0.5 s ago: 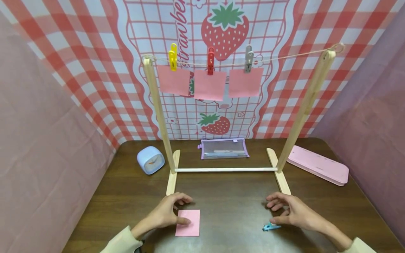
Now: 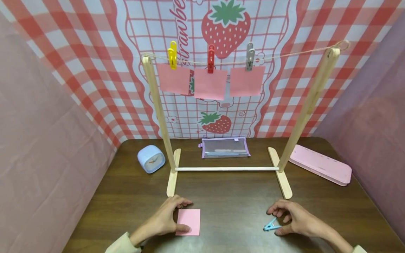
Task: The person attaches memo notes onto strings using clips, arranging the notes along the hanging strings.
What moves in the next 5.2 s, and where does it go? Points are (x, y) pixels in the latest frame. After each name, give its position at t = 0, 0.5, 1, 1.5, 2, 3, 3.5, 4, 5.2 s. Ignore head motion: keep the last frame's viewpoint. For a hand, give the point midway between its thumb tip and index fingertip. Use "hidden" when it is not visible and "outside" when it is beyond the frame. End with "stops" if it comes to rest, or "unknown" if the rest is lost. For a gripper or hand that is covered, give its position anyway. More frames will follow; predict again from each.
pink square memo note: (189, 222) (188, 221) (188, 222) (190, 223) (194, 216) (214, 205) (225, 191) (237, 170) (271, 112)
light blue clothespin: (271, 226) (270, 225) (269, 223) (268, 221) (267, 221) (259, 197) (262, 180) (268, 153) (306, 61)
left hand: (191, 216) (190, 219) (190, 221) (192, 220) (196, 212) (208, 205) (219, 192) (230, 172) (264, 120)
right hand: (272, 223) (272, 223) (272, 222) (273, 222) (272, 221) (260, 198) (260, 180) (267, 155) (308, 57)

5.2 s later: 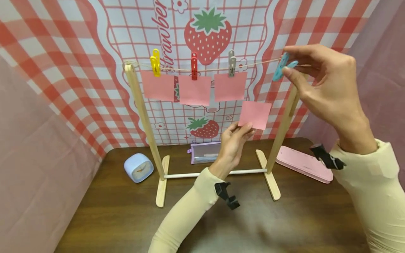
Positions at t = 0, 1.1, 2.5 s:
pink square memo note: (254, 115) (264, 89) (269, 83)
light blue clothespin: (282, 67) (275, 53) (273, 59)
left hand: (249, 123) (257, 102) (261, 99)
right hand: (284, 63) (275, 45) (272, 54)

